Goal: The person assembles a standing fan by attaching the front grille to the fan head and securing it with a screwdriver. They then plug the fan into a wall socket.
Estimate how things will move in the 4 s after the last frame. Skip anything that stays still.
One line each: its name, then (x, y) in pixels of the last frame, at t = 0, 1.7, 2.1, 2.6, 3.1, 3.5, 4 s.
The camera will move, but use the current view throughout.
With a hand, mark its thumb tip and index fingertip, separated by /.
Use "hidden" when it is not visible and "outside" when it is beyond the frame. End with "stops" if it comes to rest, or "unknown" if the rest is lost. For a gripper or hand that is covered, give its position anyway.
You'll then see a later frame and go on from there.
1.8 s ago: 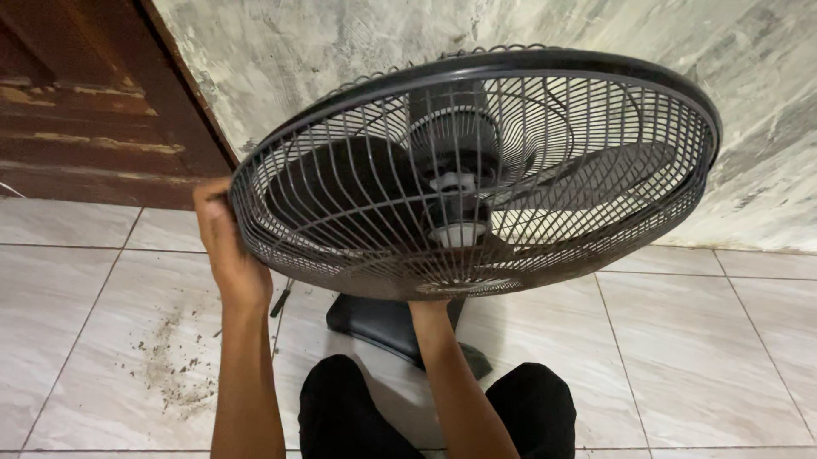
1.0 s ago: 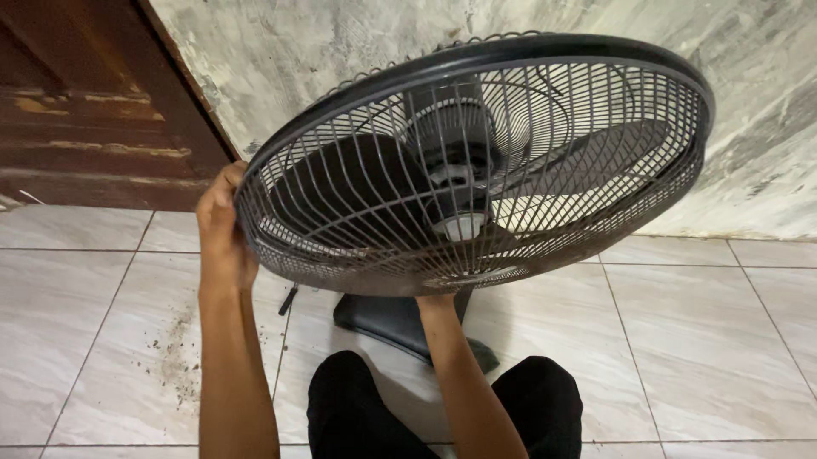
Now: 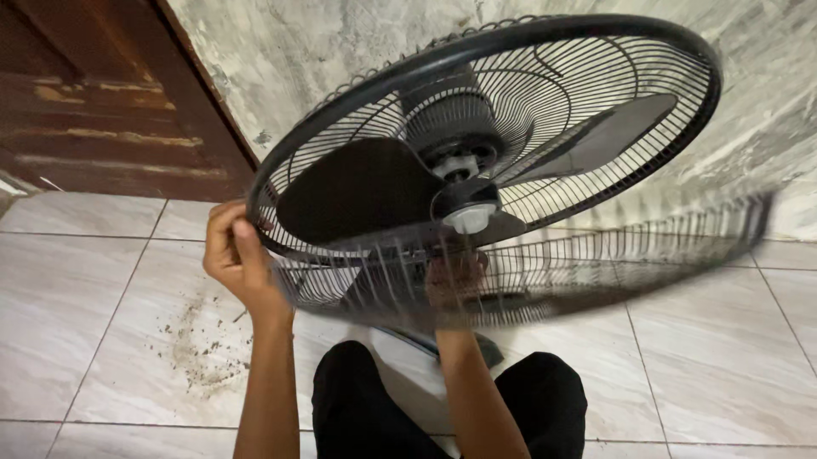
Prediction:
round black wire front fan grille: (511, 283) (493, 430) (495, 438) (494, 438) (510, 442) (502, 444) (474, 435)
left hand: (242, 219)/(253, 210) (317, 260)/(315, 257) (314, 256)/(311, 249) (339, 263)/(336, 266) (345, 259)/(339, 250) (332, 251)/(322, 241) (291, 243)/(279, 239)
right hand: (475, 257)/(467, 235) (529, 306)/(527, 297) (540, 320)/(534, 317) (537, 328)/(531, 325) (553, 336)/(549, 332) (547, 339)/(543, 334) (519, 341)/(514, 338)

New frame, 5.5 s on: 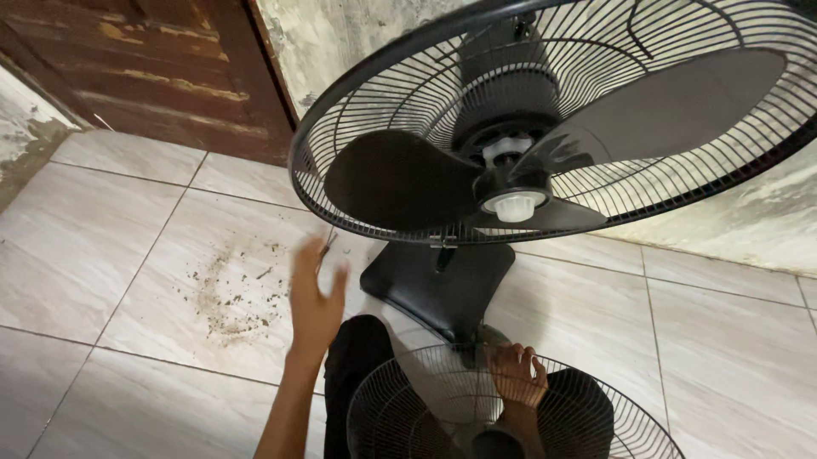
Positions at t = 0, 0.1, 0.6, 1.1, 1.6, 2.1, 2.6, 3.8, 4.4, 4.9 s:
round black wire front fan grille: (503, 433) (507, 436) (501, 397) (460, 381) (429, 390) (424, 395) stops
left hand: (346, 270)/(325, 242) (351, 334)/(359, 315) (384, 406)/(384, 377) (383, 360)/(359, 342) (363, 374)/(339, 369) (392, 306)/(376, 292) (436, 245)/(430, 255) (411, 239)/(407, 237) (471, 249)/(470, 236) (518, 240)/(514, 234)
right hand: (536, 361)/(528, 353) (539, 363)/(533, 356) (566, 372)/(553, 364) (549, 378)/(543, 374) (507, 383)/(517, 381) (473, 297)/(480, 285) (461, 244)/(464, 236) (492, 242)/(497, 236) (532, 239)/(534, 233) (552, 234)/(557, 232)

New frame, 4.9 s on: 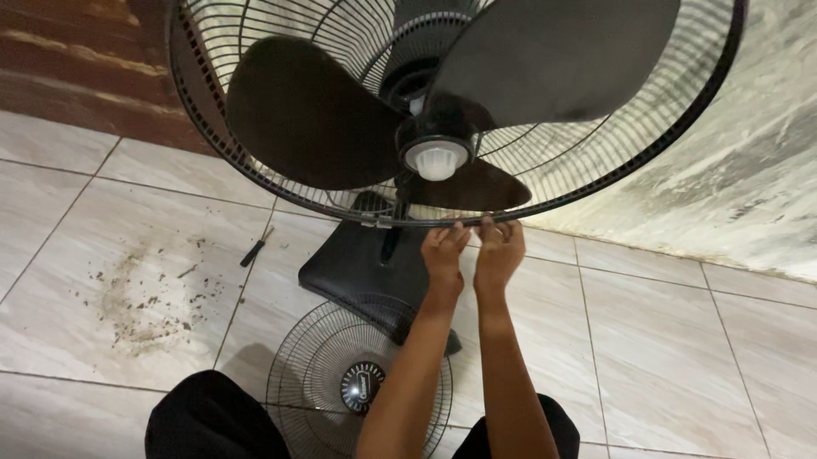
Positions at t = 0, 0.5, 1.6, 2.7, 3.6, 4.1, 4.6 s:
left hand: (458, 224)/(454, 219) (480, 223)/(476, 222) (538, 236)/(552, 235) (589, 183)/(615, 176) (615, 159)/(644, 156) (633, 132)/(665, 121) (648, 145)/(678, 136)
right hand: (489, 217)/(494, 215) (506, 214)/(512, 211) (582, 226)/(591, 223) (645, 151)/(652, 144) (677, 80)/(702, 57) (676, 56)/(703, 27) (704, 28)/(726, 2)

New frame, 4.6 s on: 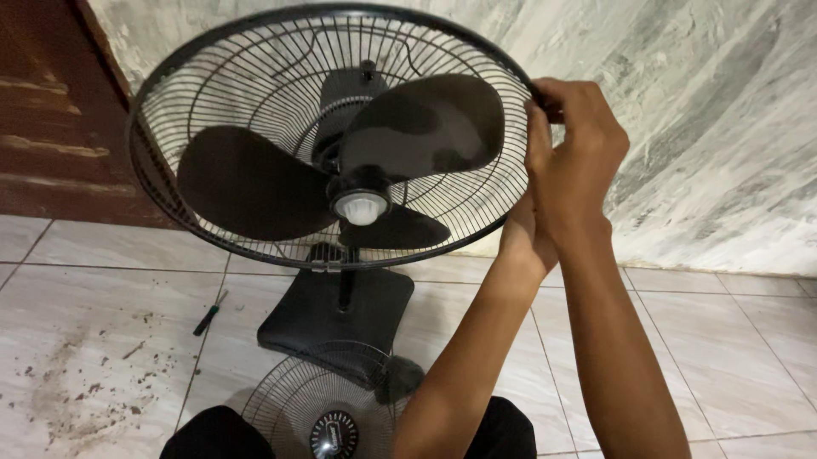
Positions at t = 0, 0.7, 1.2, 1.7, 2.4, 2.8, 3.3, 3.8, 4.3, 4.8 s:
left hand: (539, 182)/(560, 173) (505, 90)/(525, 58) (487, 64)/(481, 60) (400, 31)/(398, 23) (306, 26)/(316, 1) (188, 49)/(196, 14) (173, 52)/(182, 23) (116, 84)/(107, 54) (95, 102)/(84, 78) (79, 139)/(65, 116)
right hand: (532, 103)/(537, 88) (534, 111)/(538, 87) (521, 88)/(523, 70) (479, 70)/(465, 45) (409, 21)/outside (335, 23)/(311, 13) (269, 16)/(250, 5) (165, 32)/(136, 13) (122, 37)/(103, 29) (97, 70)/(87, 67)

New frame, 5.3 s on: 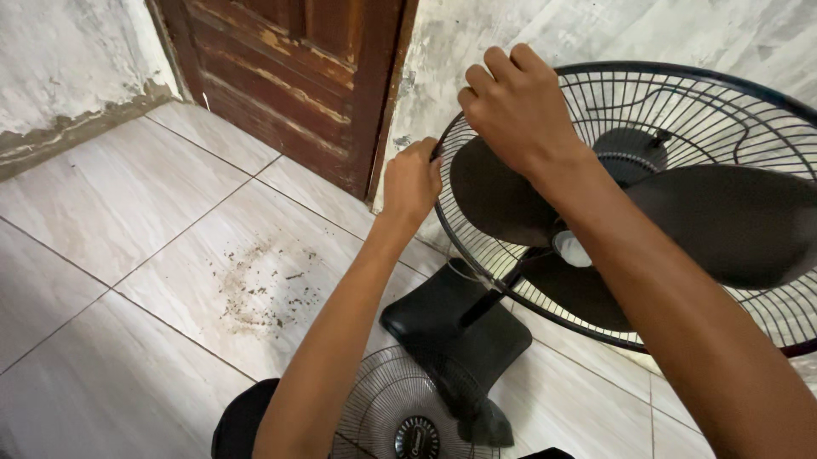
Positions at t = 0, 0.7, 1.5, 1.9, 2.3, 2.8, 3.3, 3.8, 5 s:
round black wire front fan grille: (417, 436) (417, 436) (424, 440) (426, 438) (441, 388) (462, 372) (477, 379) (529, 392) (685, 238)
left hand: (440, 158)/(437, 147) (441, 222)/(437, 216) (377, 392)/(349, 384) (380, 389)/(351, 389) (391, 334)/(371, 316) (431, 334)/(422, 291) (412, 321)/(412, 305) (439, 333)/(425, 309) (558, 188)/(506, 105)
right hand: (480, 101)/(486, 101) (457, 176)/(446, 156) (491, 437)/(509, 434) (496, 434)/(512, 442) (525, 413)/(529, 416) (563, 406)/(549, 393) (577, 371)/(577, 379) (680, 410)/(659, 423) outside

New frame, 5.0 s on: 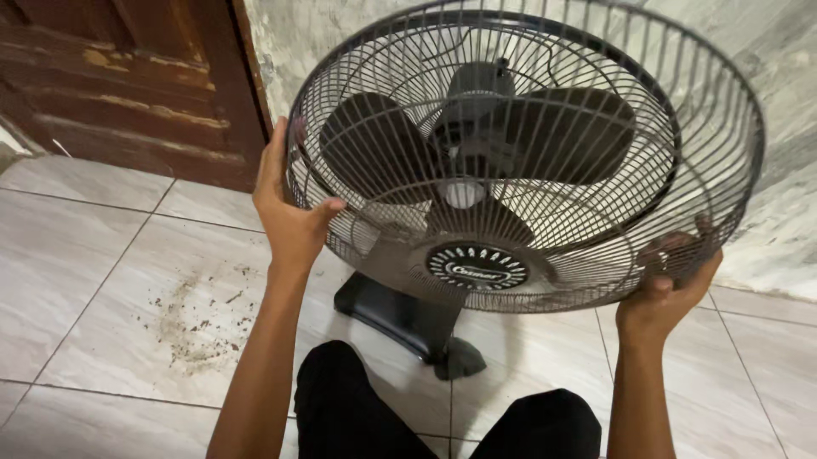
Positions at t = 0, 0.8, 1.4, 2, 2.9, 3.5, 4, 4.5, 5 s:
round black wire front fan grille: (498, 204) (489, 217) (473, 224) (475, 215) (489, 205) (490, 200) (491, 199) (491, 196) (499, 201)
left hand: (347, 205)/(280, 121) (336, 223)/(283, 144) (332, 228)/(283, 157) (315, 223)/(283, 149) (305, 152)/(311, 131) (301, 132)/(319, 100) (329, 141)/(310, 110) (326, 133)/(313, 109) (386, 165)/(336, 85)
right hand: (662, 287)/(696, 225) (631, 303)/(683, 242) (607, 301)/(666, 246) (612, 291)/(679, 231) (680, 267)/(700, 221) (679, 270)/(683, 228) (699, 247)/(690, 220) (717, 229)/(685, 213) (711, 195)/(712, 162)

